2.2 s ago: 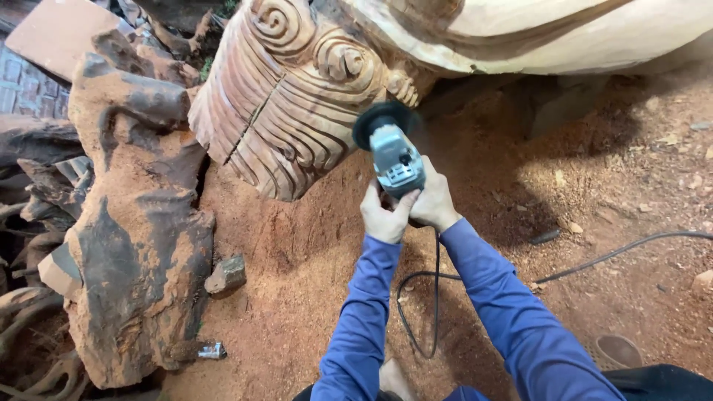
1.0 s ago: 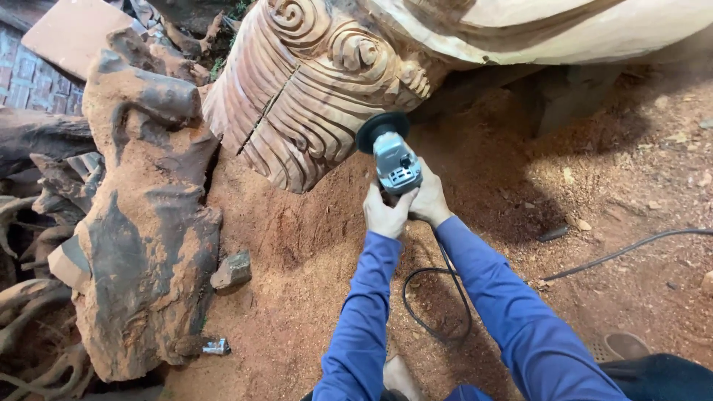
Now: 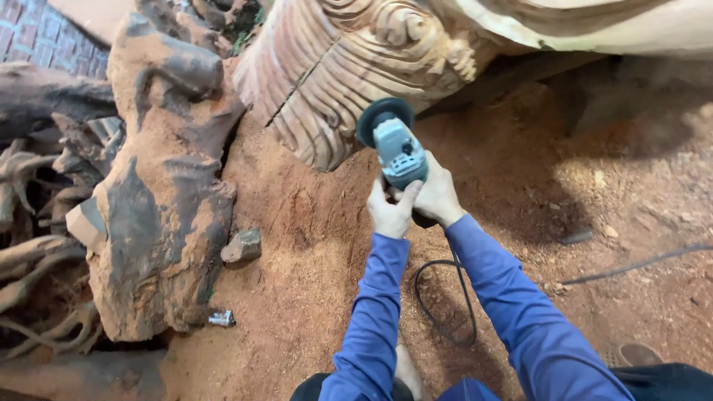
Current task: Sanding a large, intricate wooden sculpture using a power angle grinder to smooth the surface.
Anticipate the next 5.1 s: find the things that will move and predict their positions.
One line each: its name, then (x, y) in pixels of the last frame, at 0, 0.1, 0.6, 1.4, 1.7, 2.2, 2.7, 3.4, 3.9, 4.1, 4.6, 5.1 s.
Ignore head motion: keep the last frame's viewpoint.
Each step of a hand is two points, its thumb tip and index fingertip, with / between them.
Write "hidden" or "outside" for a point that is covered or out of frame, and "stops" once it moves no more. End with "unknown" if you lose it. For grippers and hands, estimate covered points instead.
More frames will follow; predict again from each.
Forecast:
teal corded angle grinder: (400, 155) (400, 160) (387, 167) (375, 164) (363, 152) (393, 135) (418, 152) (435, 163) (444, 165) (436, 152) (428, 150) (451, 158)
left hand: (419, 183)/(391, 166) (418, 185)/(391, 170) (412, 192)/(388, 181) (403, 190)/(381, 181) (388, 175)/(373, 170) (415, 162)/(397, 158) (438, 184)/(413, 173) (452, 193)/(425, 179) (456, 195)/(429, 172) (446, 179)/(416, 154) (432, 180)/(404, 156) (447, 193)/(420, 167)
right hand: (403, 188)/(411, 166) (400, 192)/(409, 170) (388, 202)/(405, 175) (380, 201)/(394, 181) (369, 201)/(383, 172) (391, 185)/(408, 160) (414, 191)/(426, 166) (420, 192)/(435, 176) (426, 183)/(436, 172) (417, 170)/(427, 161) (404, 167)/(411, 160) (419, 173)/(422, 168)

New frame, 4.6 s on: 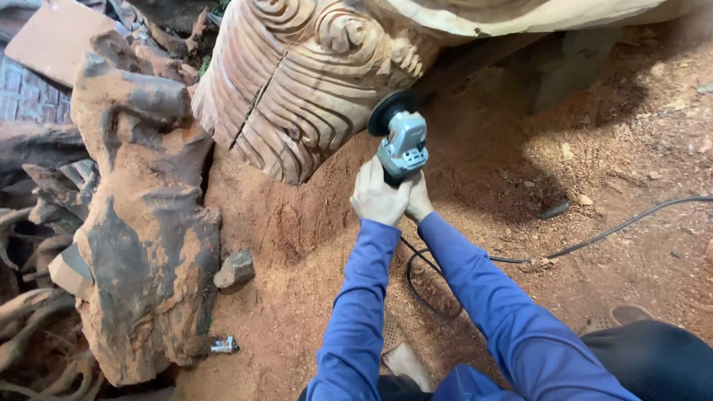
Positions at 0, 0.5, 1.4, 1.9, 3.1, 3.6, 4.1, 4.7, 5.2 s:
teal corded angle grinder: (403, 147) (426, 151) (399, 147) (396, 149) (383, 163) (383, 162) (396, 170) (384, 161) (383, 166)
left hand: (412, 176)/(381, 156) (428, 186)/(397, 165) (377, 212)/(363, 194) (377, 212)/(360, 192) (366, 222)/(351, 200) (377, 211)/(362, 194) (386, 220)/(369, 203) (356, 197)/(361, 189) (367, 211)/(361, 196)
right hand: (383, 167)/(389, 159) (397, 170)/(400, 165) (360, 180)/(375, 167) (359, 181)/(374, 169) (342, 189)/(361, 180) (341, 191)/(366, 170) (368, 188)/(391, 178) (343, 194)/(365, 182) (345, 196)/(366, 184)

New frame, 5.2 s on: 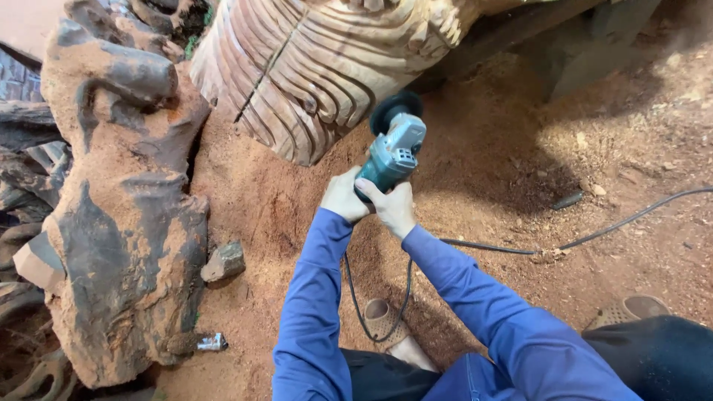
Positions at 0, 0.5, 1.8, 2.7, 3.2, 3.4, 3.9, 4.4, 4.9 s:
teal corded angle grinder: (394, 151) (391, 147) (385, 153) (351, 162) (354, 159) (381, 166) (377, 165) (372, 169) (345, 187)
left hand: (376, 199)/(368, 183) (375, 197)/(362, 177) (366, 199)/(350, 182) (359, 214)/(355, 192) (366, 216)/(361, 197) (368, 215)/(362, 192) (366, 213)/(351, 194) (361, 218)/(346, 197) (338, 232)/(321, 215)
right hand: (353, 182)/(374, 171) (350, 181)/(369, 168) (356, 171)/(366, 166) (324, 198)/(351, 175) (329, 195)/(353, 172) (349, 198)/(365, 187) (348, 193)/(359, 178) (346, 193)/(353, 180) (316, 217)/(329, 205)

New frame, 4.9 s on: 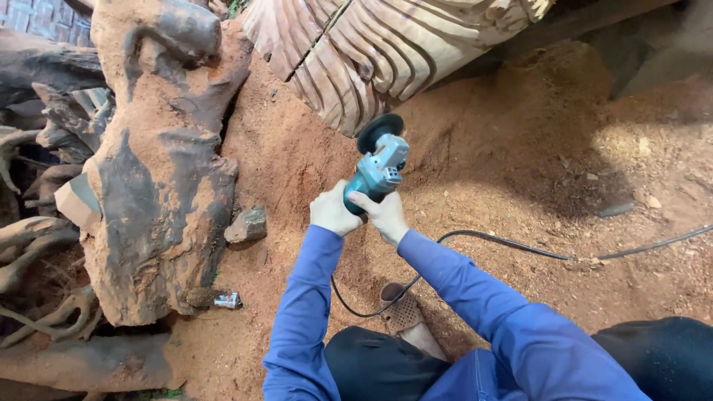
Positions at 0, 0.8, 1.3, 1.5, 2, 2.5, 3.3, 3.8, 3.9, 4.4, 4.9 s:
teal corded angle grinder: (380, 168) (378, 169) (388, 163) (385, 155) (466, 152) (503, 96) (529, 119) (535, 93) (555, 111) (533, 92) (548, 88)
left hand: (366, 213)/(350, 194) (350, 213)/(344, 190) (355, 206)/(349, 184) (355, 199)/(346, 180) (444, 209)/(434, 186) (499, 178)/(492, 156) (503, 196)/(490, 168) (562, 185)/(533, 164) (576, 188)/(544, 169) (588, 169)/(550, 156) (607, 166)/(566, 150)
right hand: (348, 195)/(361, 185) (345, 190)/(355, 183) (358, 182)/(363, 174) (354, 176)/(361, 163) (426, 184)/(439, 166) (476, 140)/(491, 121) (496, 154)/(496, 151) (526, 139)/(527, 122) (545, 151)/(539, 139) (547, 129)/(541, 102) (555, 133)/(546, 110)

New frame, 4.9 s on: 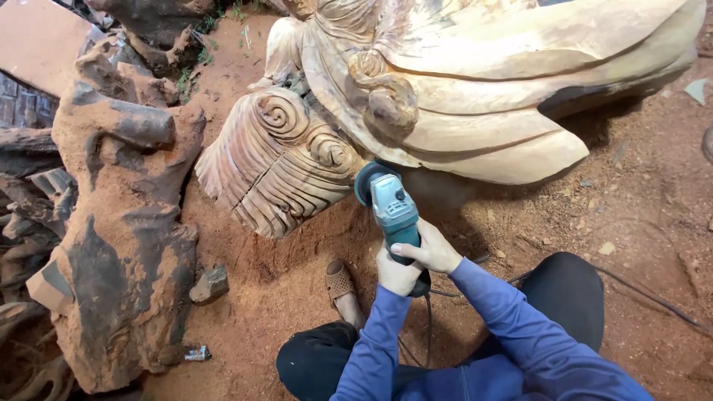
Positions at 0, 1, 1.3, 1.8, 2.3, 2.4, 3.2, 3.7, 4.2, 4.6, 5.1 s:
teal corded angle grinder: (393, 209) (408, 215) (406, 213) (436, 236) (446, 214) (454, 215) (504, 220) (547, 223) (554, 214) (565, 212) (551, 218)
left hand: (430, 256)/(413, 242) (420, 267)/(402, 256) (417, 262)/(396, 251) (441, 288)/(424, 276) (473, 286)/(457, 271) (479, 286)/(464, 270) (531, 277)/(520, 255) (524, 270)/(511, 249) (528, 264)/(516, 244) (535, 266)/(522, 243) (526, 271)/(514, 251)
right hand: (391, 247)/(393, 224) (401, 242)/(397, 232) (399, 241)/(394, 222) (418, 270)/(424, 252) (435, 254)/(460, 239) (441, 256)/(466, 240) (490, 261)/(511, 238) (505, 246)/(524, 222) (517, 238)/(528, 226) (527, 234)/(536, 229) (516, 239)/(527, 236)

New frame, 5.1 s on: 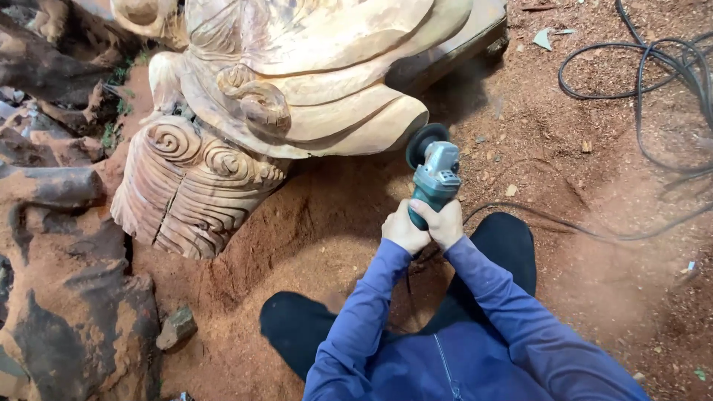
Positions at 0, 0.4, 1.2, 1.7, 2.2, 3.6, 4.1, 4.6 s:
teal corded angle grinder: (436, 177) (425, 182) (414, 182) (406, 187) (403, 187) (400, 188) (394, 186) (383, 192)
left hand: (425, 227)/(415, 214) (411, 227)/(403, 213) (401, 221)/(392, 202) (393, 223)/(386, 205) (387, 224)/(381, 205) (383, 211)/(381, 201) (374, 186)/(384, 186) (365, 206)/(373, 191)
right hand: (413, 203)/(426, 199) (399, 206)/(412, 202) (387, 205)/(403, 190) (375, 208)/(393, 194) (376, 209)/(391, 198) (370, 205)/(390, 190) (375, 195)/(403, 183) (354, 205)/(379, 188)

